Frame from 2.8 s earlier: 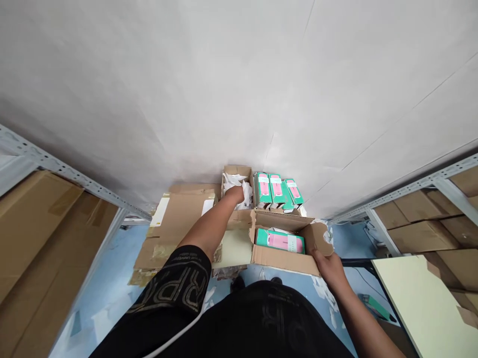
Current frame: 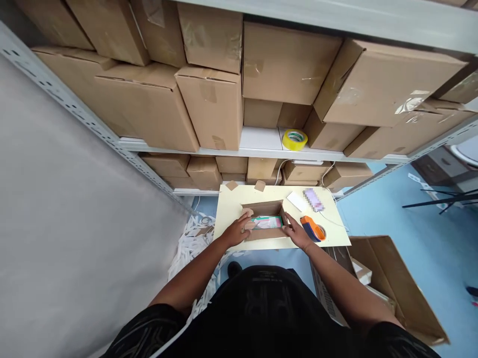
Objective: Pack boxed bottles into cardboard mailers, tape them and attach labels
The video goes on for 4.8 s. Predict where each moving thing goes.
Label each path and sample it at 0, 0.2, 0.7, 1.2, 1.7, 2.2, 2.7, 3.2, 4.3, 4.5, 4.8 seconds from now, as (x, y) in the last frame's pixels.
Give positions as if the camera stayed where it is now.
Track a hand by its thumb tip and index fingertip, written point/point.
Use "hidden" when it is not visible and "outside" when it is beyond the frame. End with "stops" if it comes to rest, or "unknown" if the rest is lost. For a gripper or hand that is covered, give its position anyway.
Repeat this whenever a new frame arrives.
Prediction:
small brown cardboard mailer: (264, 221) (266, 223) (266, 224) (265, 223) (266, 223) (267, 225) (268, 227) (264, 231) (263, 229) (265, 227) (267, 226)
orange and blue tape dispenser: (313, 229) (313, 229) (313, 229) (313, 229) (310, 227) (311, 227) (284, 216) (262, 220) (266, 225) (266, 224) (269, 221)
left hand: (250, 232)/(253, 219) (249, 227)/(255, 216) (253, 213)/(254, 209) (254, 224)/(254, 223) (254, 223)/(254, 222) (252, 221)/(252, 220) (253, 225)/(258, 222) (252, 219)/(252, 222) (241, 228)/(238, 218) (250, 233)/(249, 216) (262, 238)/(254, 217)
right hand: (285, 228)/(284, 216) (284, 244)/(282, 223) (281, 224)/(286, 220) (287, 225)/(288, 220) (309, 229)/(312, 227) (311, 230)/(316, 228) (292, 215)/(289, 213) (270, 214)/(268, 216) (269, 220)/(273, 219) (270, 218)/(274, 218) (273, 215)/(278, 215)

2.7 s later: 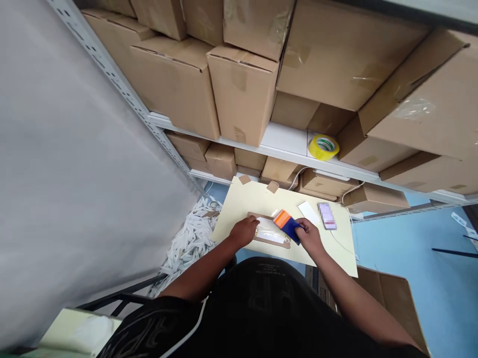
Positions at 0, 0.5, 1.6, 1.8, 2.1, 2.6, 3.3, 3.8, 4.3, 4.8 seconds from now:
small brown cardboard mailer: (269, 232) (264, 235) (264, 231) (266, 231) (269, 230) (270, 228) (269, 228) (270, 227) (268, 230) (270, 222)
orange and blue tape dispenser: (288, 226) (264, 224) (267, 230) (268, 229) (272, 227) (314, 238) (299, 235) (307, 242) (311, 237) (314, 239)
left hand: (255, 227)/(260, 224) (254, 220)/(254, 223) (242, 225)/(241, 214) (250, 234)/(253, 216) (260, 241)/(257, 218) (260, 240)/(257, 217) (261, 239)/(258, 217) (262, 239)/(259, 217) (253, 241)/(245, 219) (254, 217)/(251, 221)
right hand: (298, 228)/(295, 225) (274, 221)/(272, 222) (272, 226)/(277, 226) (273, 225)/(278, 225) (278, 222)/(283, 223) (318, 235)/(323, 237) (301, 236)/(303, 235) (307, 237)/(312, 239) (309, 246)/(310, 238) (290, 220)/(290, 223)

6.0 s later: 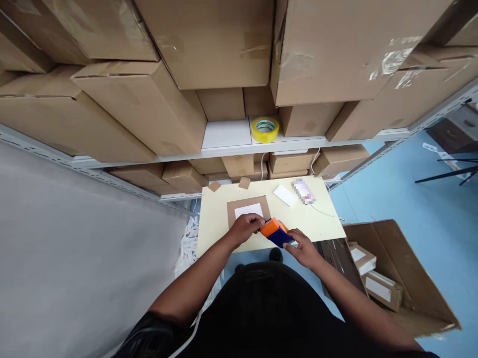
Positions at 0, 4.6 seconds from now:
small brown cardboard mailer: (248, 212) (237, 213)
orange and blue tape dispenser: (278, 233) (251, 254)
left hand: (266, 221)/(266, 224) (250, 226)/(242, 210)
right hand: (283, 242)/(283, 238) (240, 247)/(250, 250)

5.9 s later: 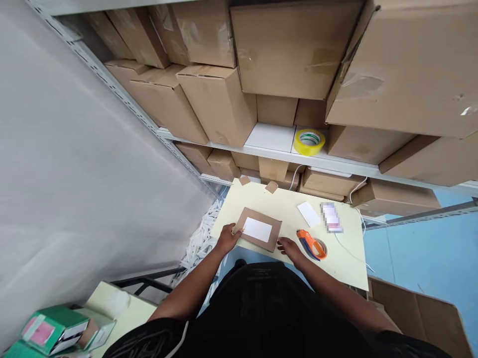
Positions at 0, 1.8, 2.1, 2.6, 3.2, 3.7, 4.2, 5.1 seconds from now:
orange and blue tape dispenser: (311, 245) (311, 245) (311, 245) (311, 245) (308, 236) (268, 134) stops
left hand: (241, 230)/(236, 225) (237, 229)/(240, 226) (238, 230)/(240, 225) (242, 227)/(244, 220) (235, 221)/(235, 218) (228, 224)/(230, 222) (225, 225)/(227, 223) (310, 212)/(307, 210)

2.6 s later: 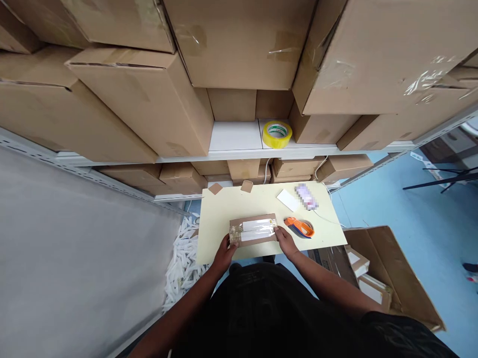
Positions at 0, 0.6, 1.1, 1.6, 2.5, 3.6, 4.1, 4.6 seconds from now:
orange and blue tape dispenser: (299, 227) (297, 222) (237, 135) (233, 134) stops
white adhesive label: (288, 200) (288, 200) (288, 200) (288, 200) (288, 200) (294, 199) (309, 207) (308, 218)
left hand: (236, 242)/(234, 233) (225, 240)/(224, 235) (220, 246)/(220, 242) (216, 249)/(217, 245) (292, 200)/(289, 199) (288, 193)/(286, 194) (303, 203)/(304, 202) (297, 208)/(301, 201)
right hand: (277, 228)/(274, 228) (298, 228)/(302, 224) (240, 146)/(248, 141) (253, 151)/(257, 141) (312, 232)/(310, 235) (314, 227)/(313, 231) (312, 209)/(312, 213) (317, 220)/(317, 225)

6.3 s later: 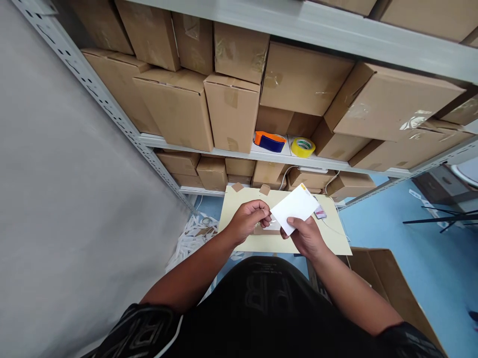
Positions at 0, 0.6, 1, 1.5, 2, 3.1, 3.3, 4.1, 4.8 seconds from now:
small brown cardboard mailer: (267, 227) (267, 227) (267, 227) (267, 227) (267, 227) (267, 227) (267, 227) (267, 227) (275, 215)
white adhesive label: (294, 209) (295, 217) (299, 218) (287, 211) (282, 221) (270, 209) (274, 215) (275, 219) (278, 214)
left hand: (271, 211)/(268, 215) (271, 221)/(270, 226) (277, 225)/(275, 228) (281, 225)/(280, 227) (277, 223)/(277, 226) (245, 210)/(249, 221) (265, 215)/(261, 221) (266, 218)/(262, 222) (263, 216)/(259, 209)
right hand: (287, 218)/(283, 212) (286, 228)/(285, 223) (290, 230)/(289, 224) (287, 221)/(287, 219) (287, 218)/(284, 223) (288, 213)/(287, 211) (290, 219)/(289, 217) (286, 223)/(284, 226) (296, 215)/(294, 216)

